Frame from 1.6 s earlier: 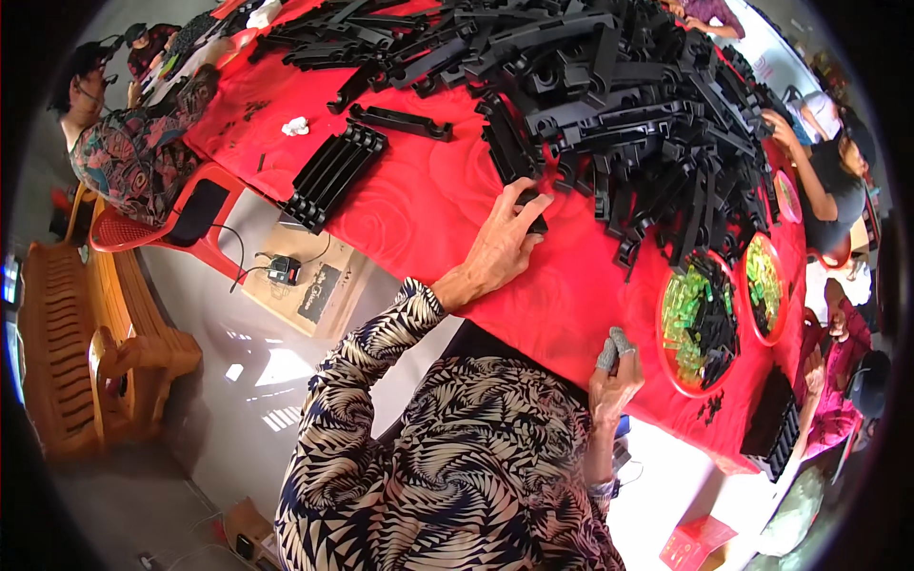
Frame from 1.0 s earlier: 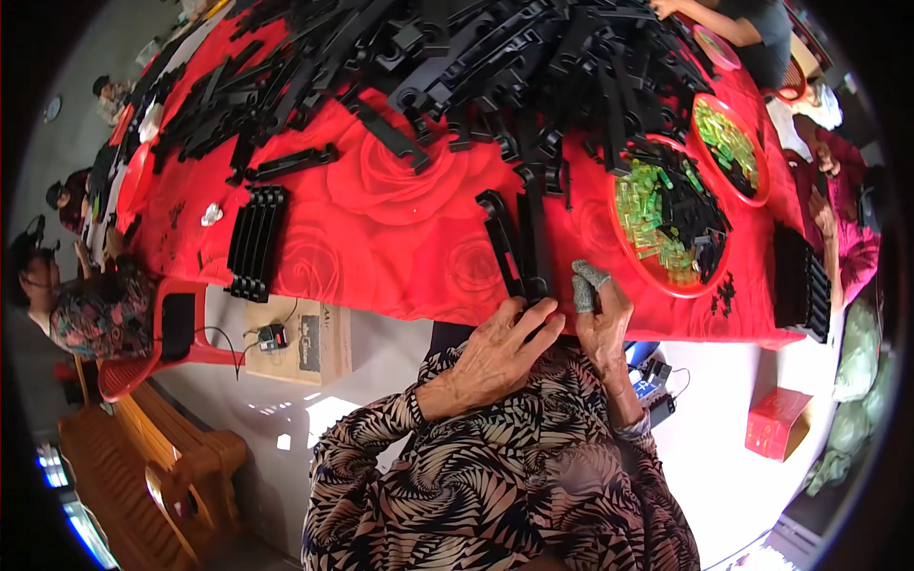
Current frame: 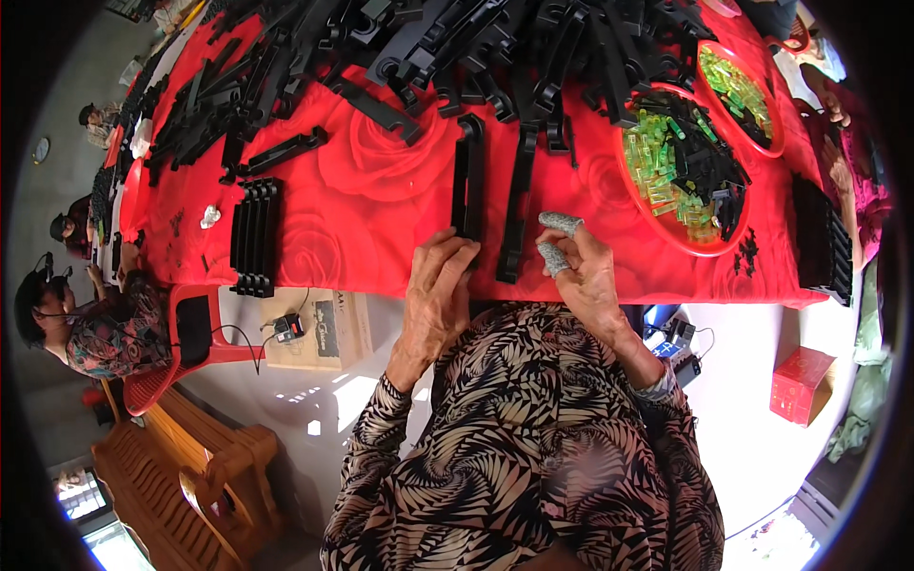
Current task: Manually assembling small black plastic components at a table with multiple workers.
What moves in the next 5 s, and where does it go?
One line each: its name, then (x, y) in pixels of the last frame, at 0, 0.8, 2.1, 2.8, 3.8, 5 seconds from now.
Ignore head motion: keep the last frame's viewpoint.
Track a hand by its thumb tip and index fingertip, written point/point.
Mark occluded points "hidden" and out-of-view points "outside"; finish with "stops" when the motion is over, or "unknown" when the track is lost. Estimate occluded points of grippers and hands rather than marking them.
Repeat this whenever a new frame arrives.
long black plastic level body: (518, 203) (522, 198) (528, 223) (506, 230) (533, 223) (544, 214)
left hand: (460, 276)/(477, 245) (451, 267)/(460, 242) (499, 243)/(527, 234) (480, 234)/(509, 240) (515, 236)/(529, 236) (527, 231)/(534, 223)
right hand: (545, 255)/(546, 220) (524, 292)/(526, 282) (523, 338)/(511, 309) (676, 213)/(677, 193) (668, 210)/(663, 195) (558, 230)/(566, 208)

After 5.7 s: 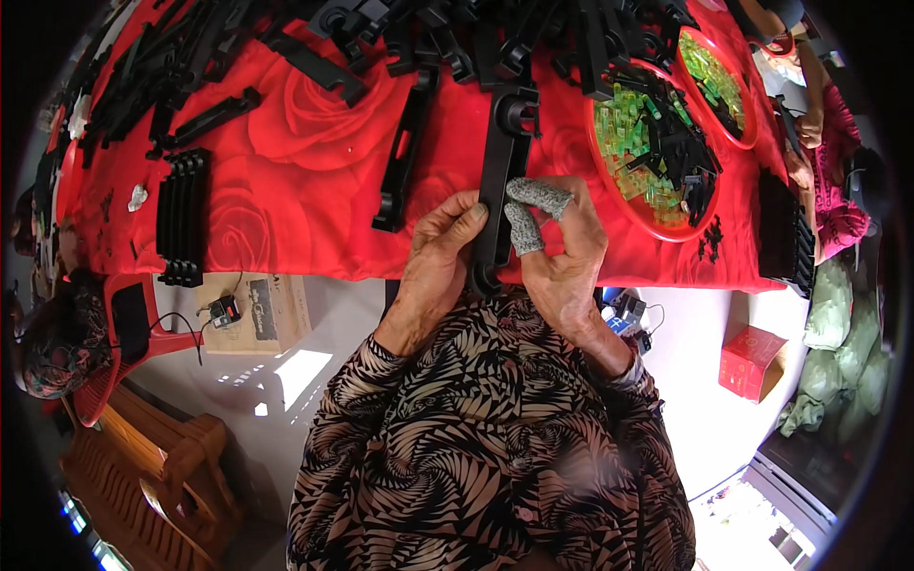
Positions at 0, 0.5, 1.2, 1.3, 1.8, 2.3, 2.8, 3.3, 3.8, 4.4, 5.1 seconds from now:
long black plastic level body: (501, 190) (499, 190) (494, 208) (496, 209) (507, 216) (508, 241) (483, 286) (500, 270) (500, 277) (491, 306) (496, 254)
left hand: (480, 203)/(492, 197) (480, 203)/(494, 201) (470, 211)/(487, 209) (471, 212)/(490, 204) (486, 214)/(507, 197) (495, 227)/(511, 230) (499, 263)/(501, 282) (493, 293)/(491, 273) (472, 292)/(478, 268) (478, 323)/(489, 298) (474, 279)/(475, 256)
right hand: (522, 219)/(522, 190) (516, 220)/(525, 193) (515, 251)/(521, 211) (517, 256)/(523, 218) (514, 255)/(524, 228) (576, 266)/(584, 223) (542, 287)/(529, 265) (542, 286)/(538, 264) (531, 293)/(528, 269) (528, 325)/(518, 297) (602, 235)/(618, 203)

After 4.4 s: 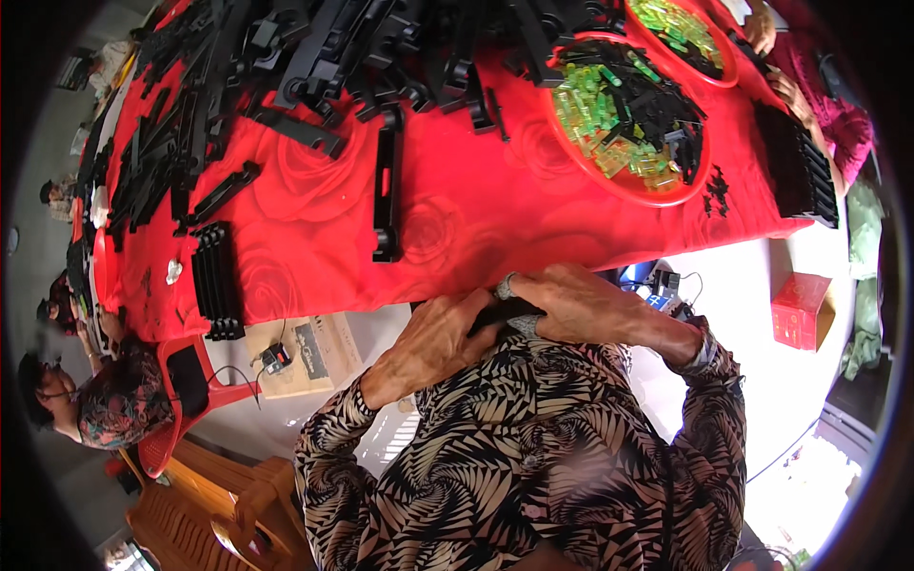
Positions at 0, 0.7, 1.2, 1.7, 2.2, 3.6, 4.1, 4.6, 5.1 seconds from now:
long black plastic level body: (500, 310) (491, 261) (464, 228) (464, 219) (458, 207) (472, 212) (480, 286) (467, 310) (470, 307)
small black plastic insert: hidden hidden hidden hidden (519, 227) (517, 245) (535, 268) (486, 304) (477, 305)
left hand: (490, 329)/(496, 303) (471, 288)/(475, 266) (465, 246)/(479, 230) (505, 264)/(491, 226) (514, 246)/(486, 209) (515, 253)/(487, 226) (458, 266)/(506, 289) (452, 292)/(483, 310) (456, 289)/(486, 306)
right hand: (539, 321)/(525, 297) (581, 220)/(584, 184) (624, 167)/(621, 153) (635, 160)/(626, 126) (525, 240)/(533, 184) (538, 251)/(531, 202) (556, 255)/(540, 200) (501, 283)/(482, 241) (494, 284)/(466, 248)

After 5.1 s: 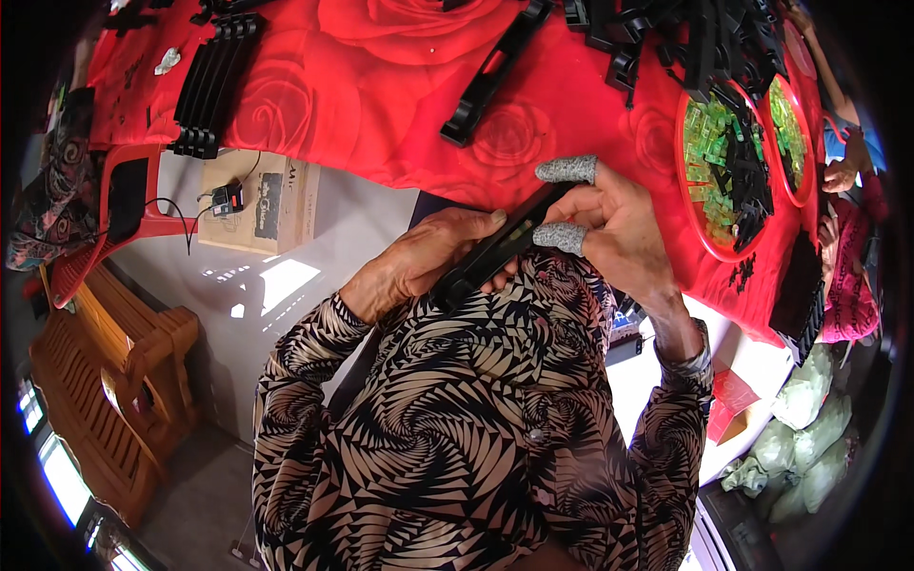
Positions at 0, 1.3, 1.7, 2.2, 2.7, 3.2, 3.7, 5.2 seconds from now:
long black plastic level body: (507, 238) (511, 238) (512, 241) (513, 222) (510, 220) (509, 221) (557, 168) (589, 136)
left hand: (498, 211)/(516, 245) (499, 210)/(515, 246) (505, 223)/(515, 249) (494, 246)/(502, 230) (490, 240)/(487, 225) (494, 239)/(491, 227) (528, 206)/(520, 181) (563, 166)/(557, 138)
right hand: (552, 230)/(543, 178) (538, 240)/(532, 166) (540, 239)/(535, 176) (531, 240)/(531, 180) (526, 243)/(528, 188) (523, 249)/(536, 191) (566, 193)/(584, 160) (605, 137)/(603, 110)

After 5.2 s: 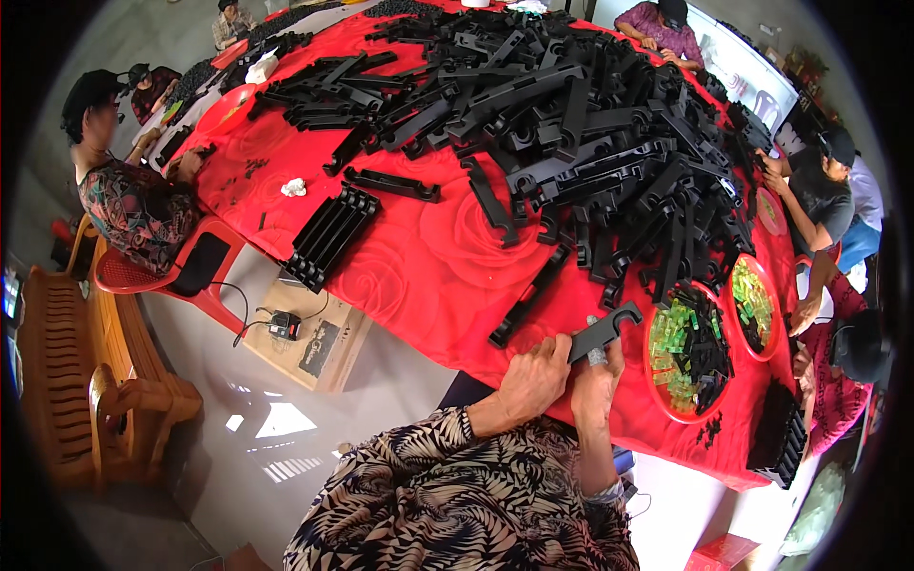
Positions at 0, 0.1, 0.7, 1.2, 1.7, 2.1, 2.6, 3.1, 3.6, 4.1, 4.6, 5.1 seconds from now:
long black plastic level body: (583, 343) (579, 338) (557, 355) (540, 407) (537, 421) (528, 430) (522, 440) (521, 437) (521, 438) (514, 435) (514, 426) (514, 434)
left hand: (563, 364)/(561, 344) (564, 352)/(560, 336) (546, 366)/(538, 354) (537, 412)/(524, 409) (526, 426)/(520, 418) (518, 436)/(513, 424) (514, 447)/(507, 434) (508, 443)/(507, 433) (506, 445)/(507, 433) (501, 442)/(509, 428) (495, 439)/(502, 427) (508, 441)/(517, 426)
right hand: (594, 343)/(595, 323) (595, 338)/(597, 321) (588, 370)/(593, 340) (578, 417)/(559, 411) (577, 430)/(560, 421) (556, 447)/(553, 435) (541, 450)/(545, 437) (545, 451)/(547, 439) (543, 452)/(544, 442) (531, 450)/(528, 441) (537, 455)/(527, 438) (532, 454)/(520, 432)

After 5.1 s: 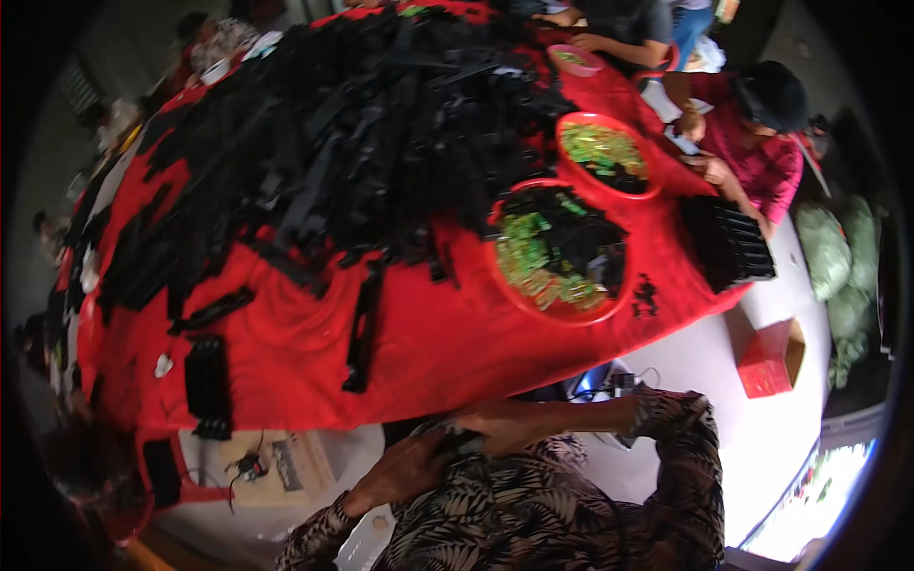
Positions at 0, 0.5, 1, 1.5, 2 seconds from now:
right hand: (482, 448)/(457, 437) (500, 440)/(487, 434) (492, 439)/(484, 425) (497, 453)/(476, 429) (477, 461)/(463, 440)

